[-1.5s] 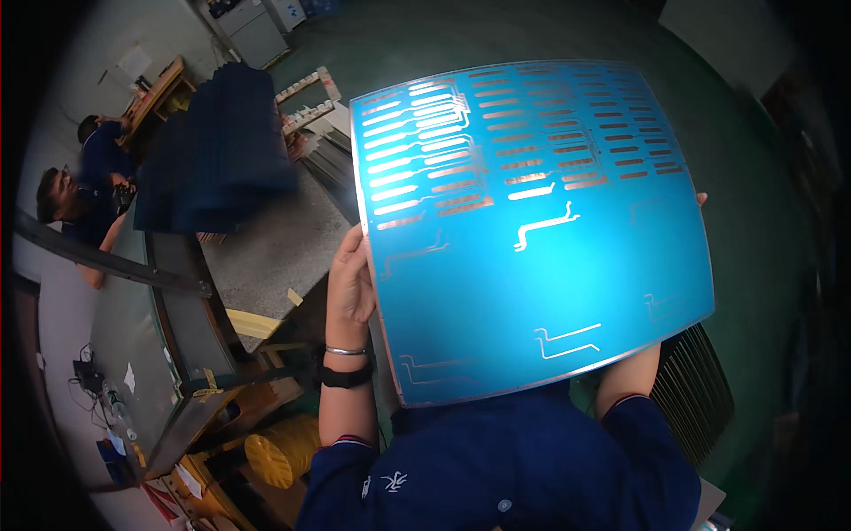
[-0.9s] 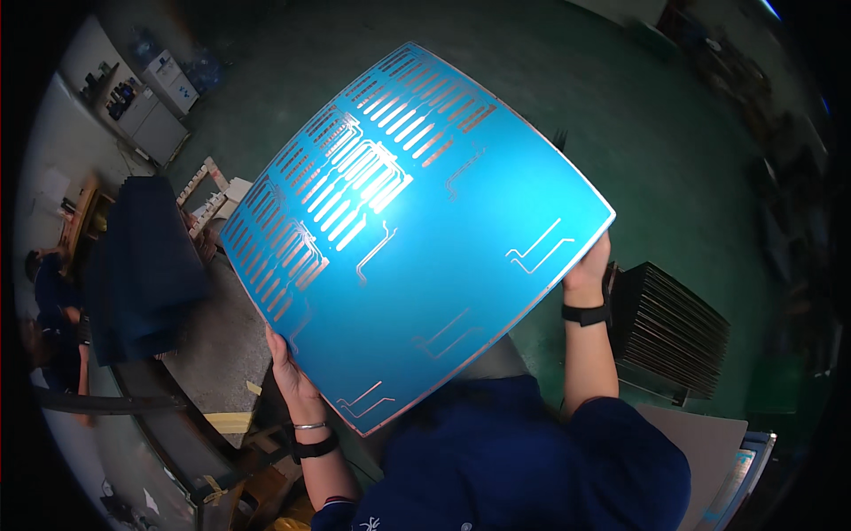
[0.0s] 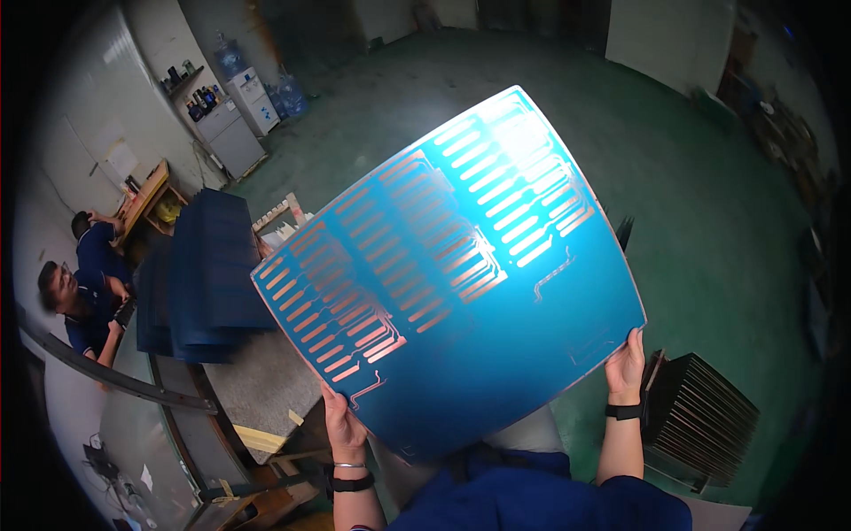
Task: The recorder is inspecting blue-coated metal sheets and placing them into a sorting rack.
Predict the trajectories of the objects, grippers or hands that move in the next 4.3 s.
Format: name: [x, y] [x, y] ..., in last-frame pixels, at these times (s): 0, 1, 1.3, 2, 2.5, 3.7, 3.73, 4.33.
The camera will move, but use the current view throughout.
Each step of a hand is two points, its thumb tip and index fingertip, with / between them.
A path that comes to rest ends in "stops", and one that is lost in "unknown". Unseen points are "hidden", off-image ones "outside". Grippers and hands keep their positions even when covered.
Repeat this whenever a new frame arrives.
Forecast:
blue-coated metal sheet with copper traces: [455, 275] [486, 289] [509, 265] [684, 255] [616, 269] [599, 282] [599, 282] hidden
left hand: [337, 393]/[328, 363] [378, 378]/[370, 348] [410, 348]/[403, 325] [396, 355]/[403, 346] [388, 357]/[396, 349] [392, 358]/[399, 350] [392, 358]/[400, 350] [393, 365]/[402, 355]
right hand: [636, 328]/[631, 311] [637, 332]/[627, 319] [607, 360]/[590, 340] [720, 308]/[723, 300] [626, 287]/[634, 270] [591, 291]/[598, 274] [583, 298]/[591, 282] [581, 302]/[591, 293]

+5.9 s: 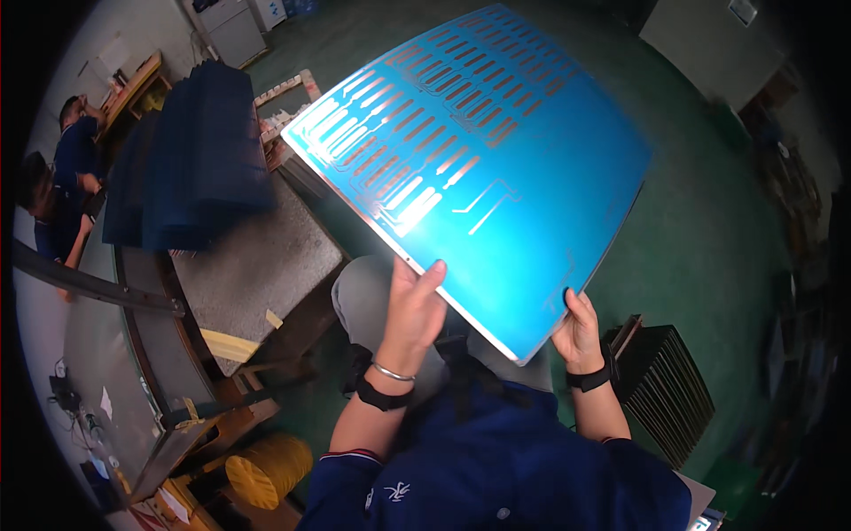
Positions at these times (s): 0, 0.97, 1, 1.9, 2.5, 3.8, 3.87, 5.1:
blue-coated metal sheet with copper traces: [485, 159] [509, 209] [506, 210] [510, 218] [554, 254] [507, 192] [506, 188] [499, 190]
left hand: [443, 264]/[420, 222] [331, 278]/[329, 250] [332, 278]/[328, 250] [355, 281]/[363, 254] [385, 238]/[395, 223] [321, 259]/[324, 230] [324, 256]/[326, 227] [352, 279]/[345, 242]
right hand: [574, 290]/[558, 274] [708, 279]/[697, 247] [707, 278]/[696, 247] [668, 232]/[657, 224] [697, 207]/[682, 184] [679, 273]/[663, 249] [670, 272]/[657, 252] [652, 283]/[637, 266]

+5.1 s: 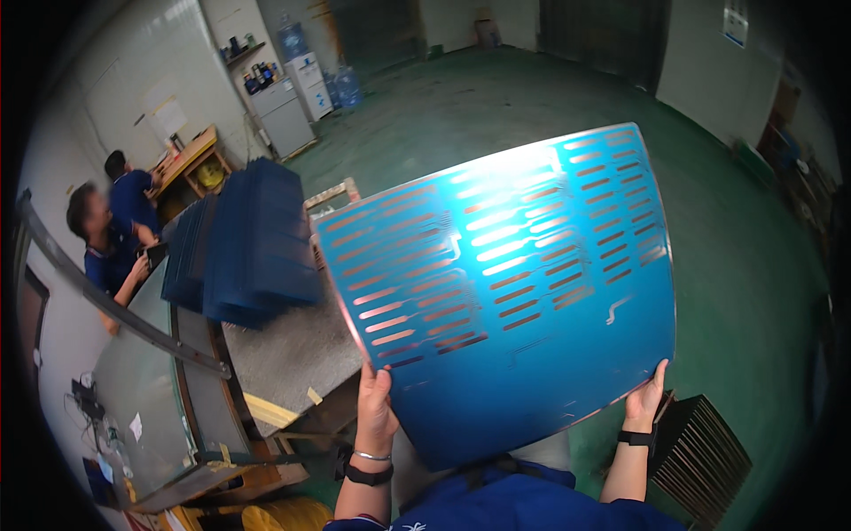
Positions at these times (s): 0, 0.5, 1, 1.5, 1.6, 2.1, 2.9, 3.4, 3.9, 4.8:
blue-coated metal sheet with copper traces: [512, 295] [536, 316] [539, 316] [677, 301] [718, 302] [680, 290] [640, 298] [625, 303] hidden hidden
blue-coated metal sheet with copper traces: hidden hidden hidden hidden hidden hidden hidden hidden [615, 305] [646, 246]
left hand: [382, 370]/[379, 340] [420, 369]/[424, 345] [422, 349]/[430, 333] [542, 349]/[553, 336] [526, 357]/[535, 350] [471, 350]/[477, 347] [463, 349]/[469, 346] [466, 351]/[472, 347] [469, 355]/[476, 351] [568, 332]/[584, 313]
right hand: [667, 360]/[653, 345] [655, 369]/[641, 359] [670, 371]/[657, 358] [712, 395]/[709, 382] [734, 394]/[732, 384] [694, 329]/[695, 327] [651, 306]/[661, 288] [624, 312]/[634, 298] [595, 333]/[597, 341] [703, 379]/[688, 381]

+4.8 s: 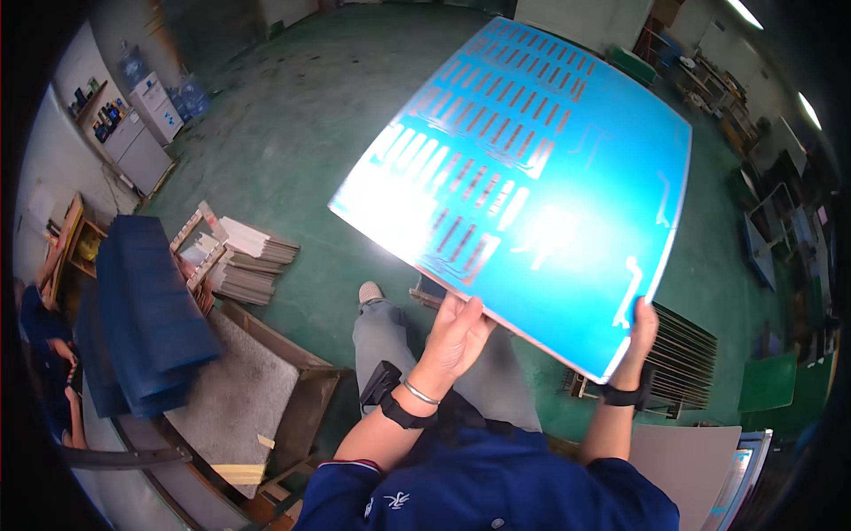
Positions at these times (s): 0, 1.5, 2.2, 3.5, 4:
blue-coated metal sheet with copper traces: [539, 179] [453, 272] [492, 225] [514, 277] [490, 255]
left hand: [476, 301]/[488, 271] [317, 329]/[327, 309] [361, 321]/[360, 302] [370, 281]/[389, 267] [326, 282]/[341, 267]
right hand: [642, 297]/[625, 302] [632, 270]/[620, 279] [660, 250]/[652, 242] [651, 277]/[639, 265] [649, 307]/[640, 287]

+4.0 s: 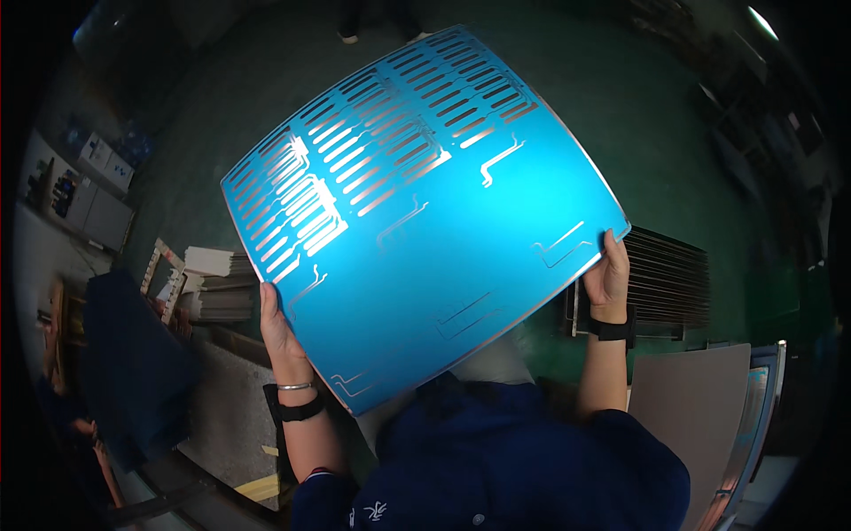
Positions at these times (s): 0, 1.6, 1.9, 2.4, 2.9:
blue-coated metal sheet with copper traces: [415, 212] [414, 215] [438, 219] [524, 181] [553, 148]
left hand: [270, 283]/[281, 265] [289, 303]/[283, 267] [307, 280]/[307, 251] [415, 245]/[417, 222] [397, 279]/[403, 275]
right hand: [612, 229]/[599, 210] [590, 249]/[576, 238] [606, 259]/[593, 248] [582, 303]/[582, 277] [596, 221]/[596, 212]

